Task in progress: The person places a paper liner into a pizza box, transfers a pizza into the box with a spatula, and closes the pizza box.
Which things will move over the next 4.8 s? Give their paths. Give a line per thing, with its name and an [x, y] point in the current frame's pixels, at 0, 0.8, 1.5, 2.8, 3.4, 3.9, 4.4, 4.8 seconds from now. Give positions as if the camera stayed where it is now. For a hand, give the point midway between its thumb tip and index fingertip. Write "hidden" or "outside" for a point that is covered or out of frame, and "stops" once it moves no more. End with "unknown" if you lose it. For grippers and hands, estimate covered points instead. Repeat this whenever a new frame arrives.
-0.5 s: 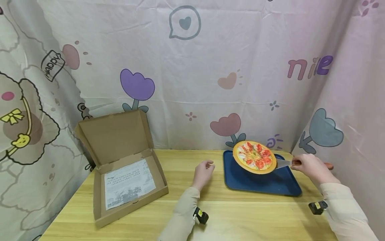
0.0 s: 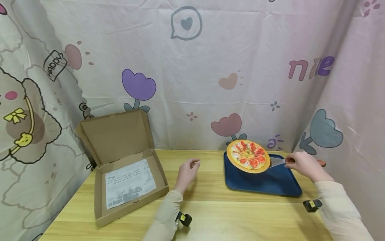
tomato pizza: [248, 156] [235, 156] [222, 157] [197, 157] [181, 157] [168, 157] [155, 160] [143, 162]
metal spatula with wooden handle: [280, 161] [266, 159] [251, 158] [225, 154] [210, 153] [198, 151] [185, 152] [173, 154]
left hand: [196, 162] [171, 164] [147, 170] [87, 183] [86, 189] [88, 193] stops
right hand: [285, 167] [269, 164] [254, 162] [228, 157] [214, 155] [201, 154] [188, 155] [177, 156]

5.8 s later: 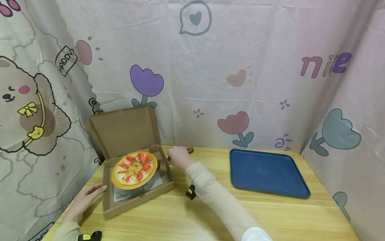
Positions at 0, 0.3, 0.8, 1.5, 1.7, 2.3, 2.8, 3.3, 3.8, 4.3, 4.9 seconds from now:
metal spatula with wooden handle: [164, 161] [164, 163] [163, 164] [161, 165] [160, 165] [159, 163] [159, 163] [164, 161] [170, 160] [174, 158] [177, 157]
right hand: [167, 162] [165, 164] [164, 164] [162, 162] [161, 161] [159, 158] [160, 157] [165, 155] [170, 152] [174, 150] [177, 148]

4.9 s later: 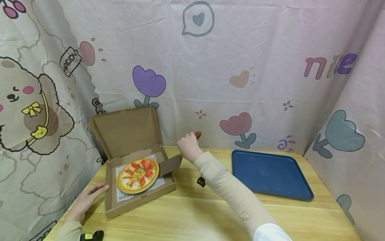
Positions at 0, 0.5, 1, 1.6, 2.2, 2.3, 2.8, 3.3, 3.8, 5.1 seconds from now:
metal spatula with wooden handle: [179, 158] [182, 157] [190, 154] [204, 156] [228, 157] [232, 158] [250, 162] [267, 168] [279, 172] [284, 177]
right hand: [179, 148] [182, 148] [193, 147] [210, 155] [233, 158] [237, 159] [258, 164] [274, 173] [289, 179] [293, 183]

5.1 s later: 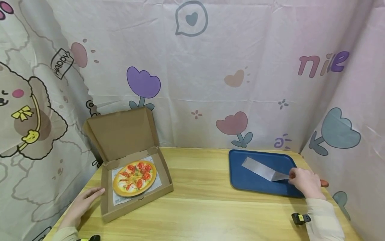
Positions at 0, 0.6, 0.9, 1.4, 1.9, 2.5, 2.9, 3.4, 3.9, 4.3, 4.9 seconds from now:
tomato pizza: [135, 178] [135, 178] [135, 178] [135, 178] [135, 178] [135, 178] [135, 178] [135, 178] [136, 179] [140, 180] [149, 180]
cardboard pizza box: [129, 165] [129, 165] [129, 165] [129, 165] [129, 165] [129, 165] [129, 165] [129, 165] [130, 165] [135, 165] [146, 165]
right hand: [290, 181] [271, 164] [252, 157] [222, 155] [197, 157] [173, 165] [165, 172] [164, 175] [165, 176] [169, 177] [178, 179]

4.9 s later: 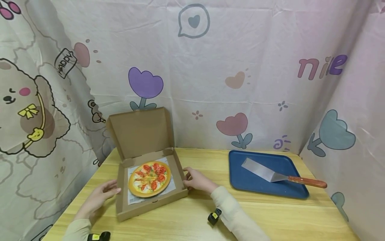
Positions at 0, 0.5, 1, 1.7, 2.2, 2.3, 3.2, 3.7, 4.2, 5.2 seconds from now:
tomato pizza: [150, 179] [159, 178] [168, 177] [184, 175] [195, 174] [197, 174] [200, 173] stops
cardboard pizza box: [147, 164] [157, 164] [168, 162] [185, 159] [196, 158] [199, 158] [202, 157] stops
left hand: [112, 186] [123, 185] [134, 181] [153, 174] [165, 172] [167, 171] [169, 161] [168, 137] [173, 122] [173, 121]
right hand: [178, 178] [187, 179] [196, 181] [212, 183] [224, 185] [225, 186] [230, 174] [231, 143] [228, 126] [225, 124]

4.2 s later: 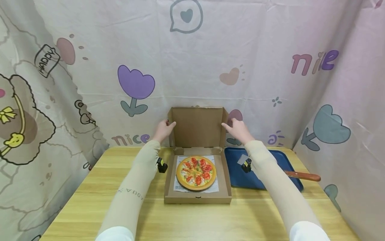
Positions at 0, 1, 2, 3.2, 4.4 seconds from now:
tomato pizza: [196, 173] [196, 173] [197, 164] stops
cardboard pizza box: [198, 156] [198, 155] [198, 148] [198, 151] [197, 153]

